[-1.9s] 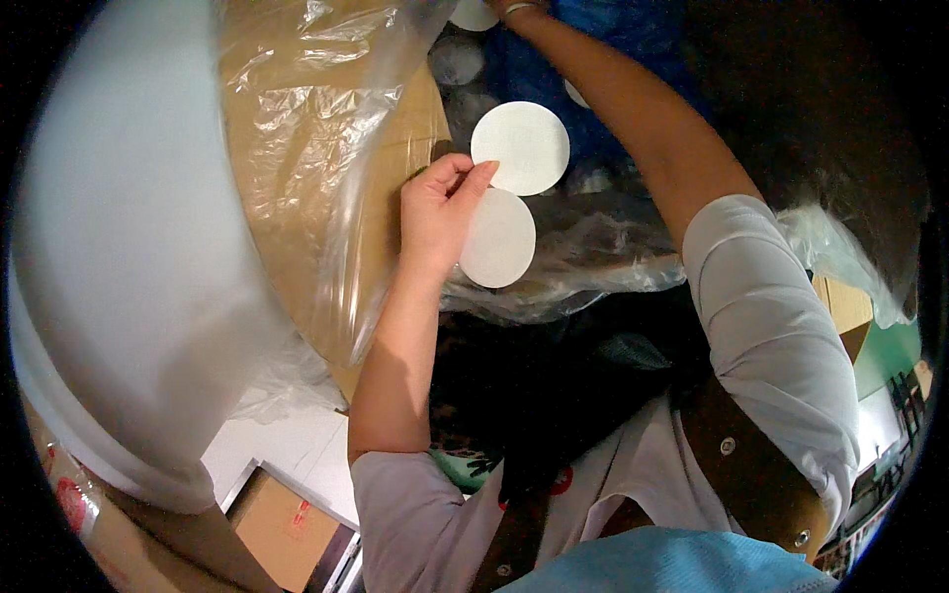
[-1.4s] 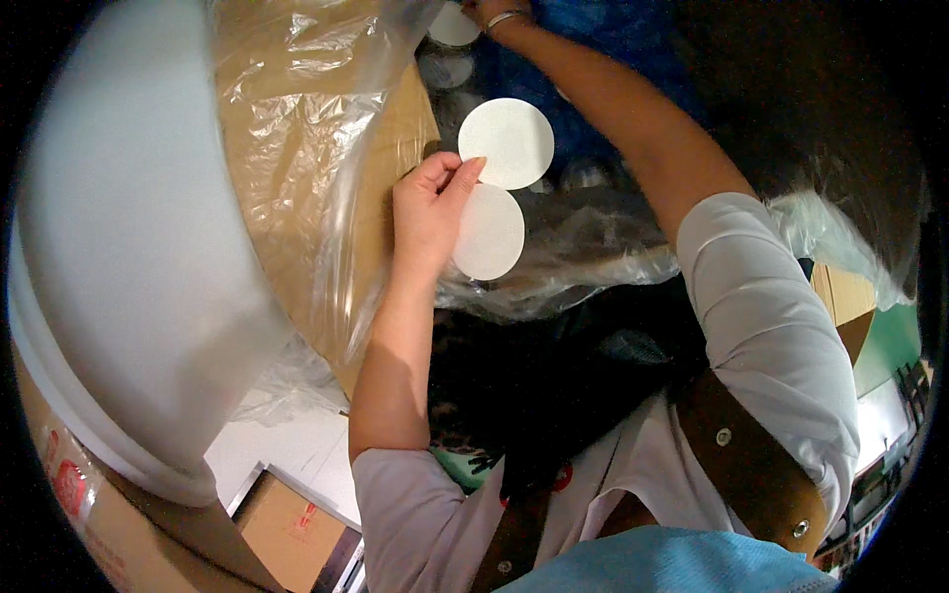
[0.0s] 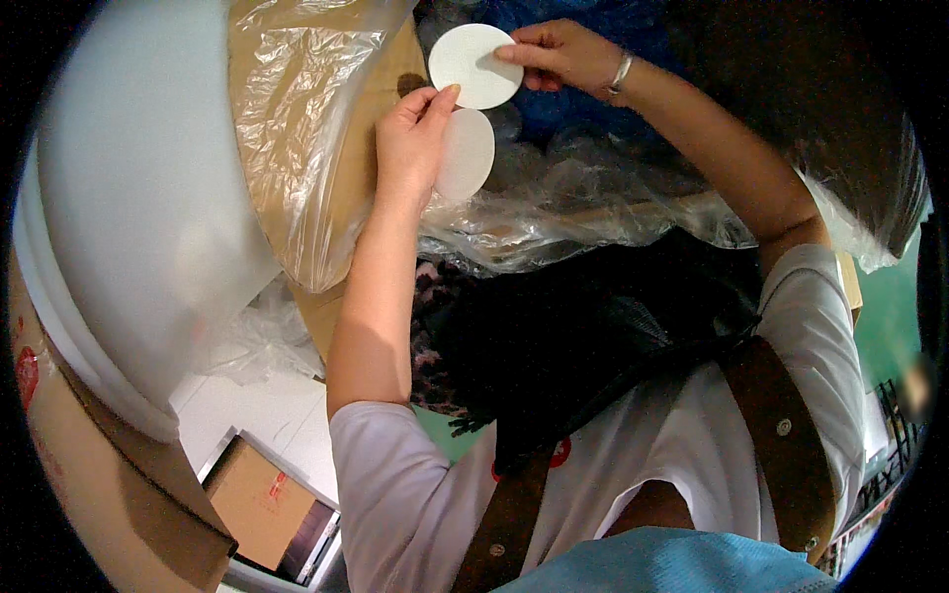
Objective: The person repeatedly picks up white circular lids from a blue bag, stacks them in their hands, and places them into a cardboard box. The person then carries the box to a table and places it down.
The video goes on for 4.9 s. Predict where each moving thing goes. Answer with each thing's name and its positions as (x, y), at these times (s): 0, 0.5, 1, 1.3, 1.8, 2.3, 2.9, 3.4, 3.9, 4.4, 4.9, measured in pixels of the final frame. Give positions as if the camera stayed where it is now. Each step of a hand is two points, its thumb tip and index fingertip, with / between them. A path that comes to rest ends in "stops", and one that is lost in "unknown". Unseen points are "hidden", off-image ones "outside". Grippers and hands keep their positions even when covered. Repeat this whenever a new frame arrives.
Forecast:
stack of white paper discs: (464, 154) (461, 154) (458, 150) (470, 162) (483, 185) (486, 189) (477, 179) (474, 171) (470, 190) (478, 179) (477, 153)
white paper disc: (477, 65) (472, 72) (491, 27) (492, 4) outside (471, 1) outside (556, 32) stops
white paper disc: (474, 67) (464, 73) (466, 75) (485, 87) (500, 107) (500, 109) (491, 99) (480, 90) (468, 27) (453, 36) (468, 27)
left hand: (454, 94)/(458, 98) (457, 90)/(457, 85) (451, 88)/(458, 90) (466, 96)/(472, 107) (481, 116)/(483, 124) (483, 119)/(486, 127) (474, 110)/(475, 124) (464, 104)/(469, 123) (462, 125)/(468, 131) (474, 116)/(478, 121) (471, 113)/(485, 101)
right hand: (497, 59)/(497, 67) (505, 55)/(501, 58) (524, 27)/(521, 28) (503, 2)/outside outside outside (478, 11)/(475, 2) (507, 55)/(507, 55) (471, 19)/(482, 13) (465, 23)/(474, 12) (487, 10)/(490, 11)

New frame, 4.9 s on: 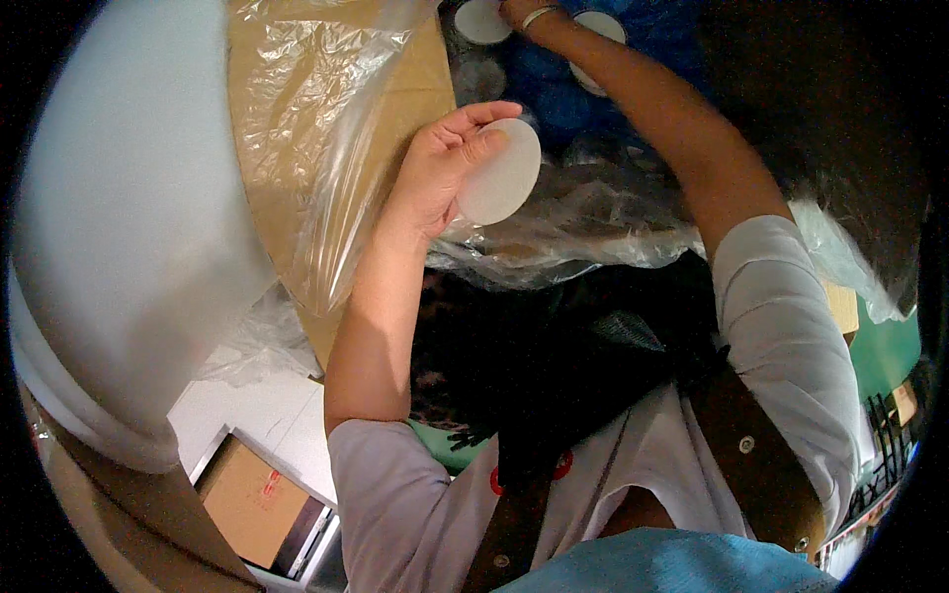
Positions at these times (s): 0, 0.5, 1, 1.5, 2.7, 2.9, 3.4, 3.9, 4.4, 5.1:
stack of white paper discs: (500, 172) (502, 145) (489, 122) (477, 114) (480, 144) (471, 136) (471, 154) (471, 156) (471, 155) (477, 135)
white paper disc: (482, 21) (603, 20) (589, 24) stops
white paper disc: hidden hidden hidden hidden (469, 92) (503, 5) outside outside (512, 10) (580, 46)
left hand: (495, 127)/(509, 113) (489, 94)/(496, 91) (443, 80)/(480, 76) (382, 75)/(486, 48) (438, 90)/(489, 69) (447, 109)/(482, 86) (446, 125)/(476, 107) (446, 129)/(476, 111) (444, 129)/(474, 110) (449, 107)/(478, 86)
right hand: (502, 2)/(506, 4) (618, 3)/(625, 3) (527, 144)/(504, 68) (506, 126)/(488, 46) (511, 76)/(508, 75) outside/(545, 9) outside (486, 8)/(488, 5) (521, 8)/(511, 4) (577, 45)/(595, 5)

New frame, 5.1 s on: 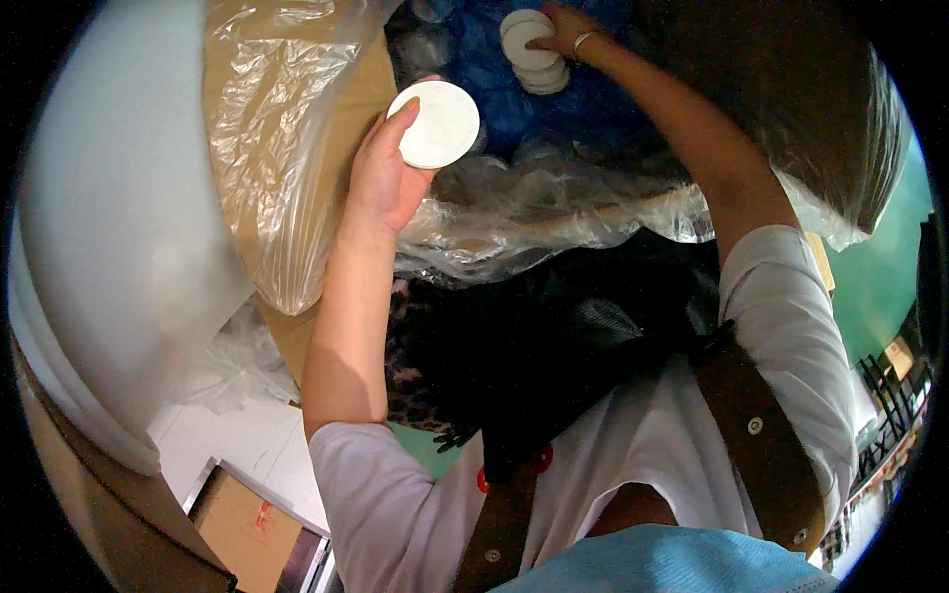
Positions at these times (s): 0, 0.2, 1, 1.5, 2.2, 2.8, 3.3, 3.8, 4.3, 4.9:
stack of white paper discs: (434, 125) (431, 126) (419, 114) (409, 114) (318, 117) (385, 95) (445, 97) (423, 99) (395, 83) (378, 96)
stack of white round lids: (538, 62) (533, 63) (543, 87) (548, 93) (808, 332) hidden hidden hidden hidden hidden
white paper disc: hidden hidden hidden hidden hidden hidden hidden hidden (453, 82) (445, 119)
left hand: (410, 102)/(434, 84) (408, 103)/(431, 85) (398, 96)/(409, 85) (395, 95)/(395, 84) (316, 93)/(304, 88) (356, 67)/(377, 63) (422, 94)/(427, 59) (402, 98)/(403, 67) (375, 78)/(366, 58) (355, 94)/(346, 74)
right hand: (528, 43)/(544, 6) (523, 50)/(536, 12) (529, 74)/(537, 41) (531, 79)/(533, 42) (809, 334)/(807, 326) (756, 329)/(748, 327) (462, 93)/(451, 35) (443, 91)/(441, 61) (467, 63)/(475, 56) (460, 105)/(460, 94)

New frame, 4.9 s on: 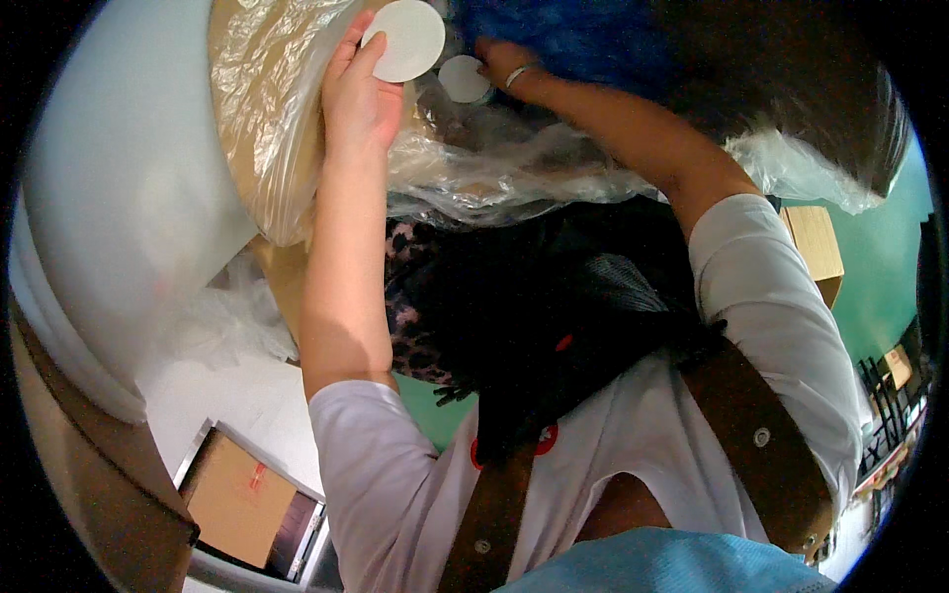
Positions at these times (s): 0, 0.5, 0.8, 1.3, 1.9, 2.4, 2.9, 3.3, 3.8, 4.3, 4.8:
stack of white paper discs: (405, 40) (408, 40) (405, 44) (411, 42) (422, 45) (446, 45) (440, 45) (448, 47) (456, 48) (440, 48) (428, 49)
white paper disc: (466, 79) (531, 26) (547, 35) (556, 22) (592, 2) (594, 2) (599, 7) stops
white paper disc: hidden hidden hidden hidden hidden hidden hidden hidden hidden outside (554, 39)
left hand: (381, 35)/(373, 14) (384, 35)/(375, 13) (384, 37)/(375, 16) (388, 37)/(378, 16) (399, 34)/(392, 14) (422, 32)/(422, 9) (422, 38)/(428, 11) (431, 32)/(440, 5) (417, 28)/(433, 14) (422, 33)/(418, 24) (417, 36)/(404, 15)
right hand: (482, 66)/(483, 56) (547, 19)/(547, 13) (555, 23)/(565, 27) (573, 3)/(581, 5) outside outside (469, 45)/(456, 4) (466, 44)/(465, 8) (461, 31)/(456, 9) outside (561, 28)/(559, 2)

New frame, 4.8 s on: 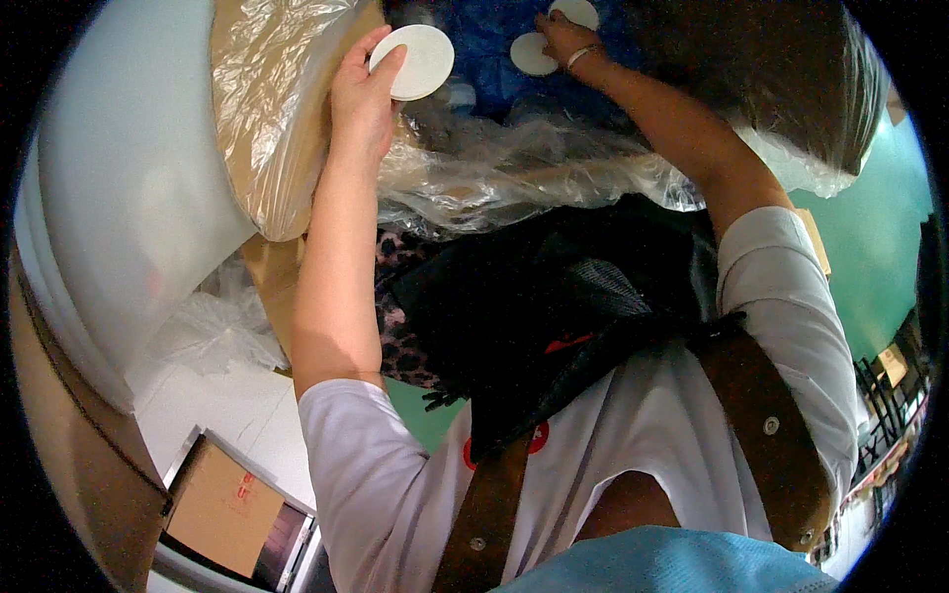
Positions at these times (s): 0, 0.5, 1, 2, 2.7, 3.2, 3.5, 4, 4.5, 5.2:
stack of white paper discs: (412, 62) (437, 66) (433, 58) (437, 51) (413, 45) (441, 76) (434, 84) (432, 76) (426, 75) (415, 59)
white paper disc: hidden hidden hidden hidden (459, 39) (438, 42) (444, 48) (440, 42) (447, 38) (484, 3)
left hand: (402, 49)/(391, 30) (420, 53)/(417, 32) (418, 52)/(413, 31) (408, 46)/(411, 33) (391, 42)/(394, 29) (413, 44)/(430, 48) (419, 49)/(425, 53) (418, 44)/(424, 54) (412, 46)/(419, 54) (393, 45)/(399, 47)
right hand: (543, 43)/(541, 17) (449, 66)/(443, 27) (447, 45)/(450, 22) (457, 45)/(453, 23) (473, 40)/(468, 30) (487, 24)/(473, 15) (479, 21)/(475, 25) (471, 27)/(478, 39) (474, 23)/(482, 39) outside/(499, 9)

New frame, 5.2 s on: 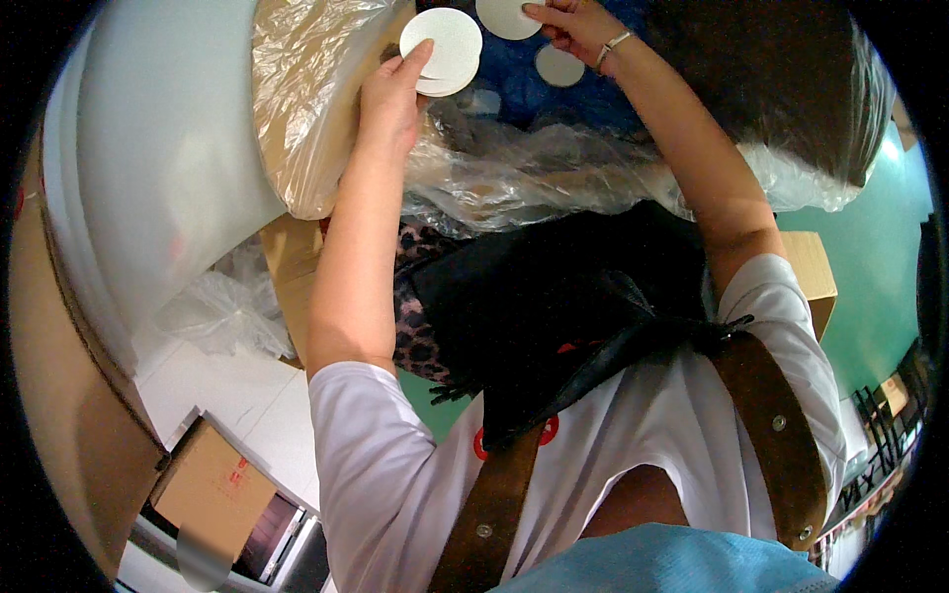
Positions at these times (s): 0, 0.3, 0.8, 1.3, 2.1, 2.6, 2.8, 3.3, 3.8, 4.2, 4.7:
stack of white paper discs: (442, 62) (409, 52) (406, 62) (401, 63) (417, 65) (428, 76) (451, 73) (441, 85) (443, 82) (444, 79) (446, 73)
white paper disc: (510, 12) (519, 17) (448, 61) (444, 62) (556, 36) (561, 47) stops
white paper disc: (440, 43) (399, 31) (397, 42) (393, 45) (410, 43) (443, 18) outside (461, 26) (464, 21) (572, 44) hidden
left hand: (422, 48)/(427, 50) (379, 40)/(389, 30) (378, 47)/(389, 38) (375, 49)/(387, 38) (393, 46)/(402, 42) (407, 60)/(421, 70) (432, 56)/(447, 70) (428, 68)/(440, 76) (434, 70)/(426, 53) (435, 66)/(428, 48) (435, 61)/(427, 42)
right hand: (520, 9)/(523, 19) (521, 2)/(525, 17) (453, 47)/(462, 40) (454, 49)/(459, 41) (564, 27)/(572, 25) (461, 7)/(465, 16) outside/(502, 3) (478, 15)/(486, 6) (483, 5)/(491, 6) (576, 19)/(584, 25) (559, 77)/(563, 40)

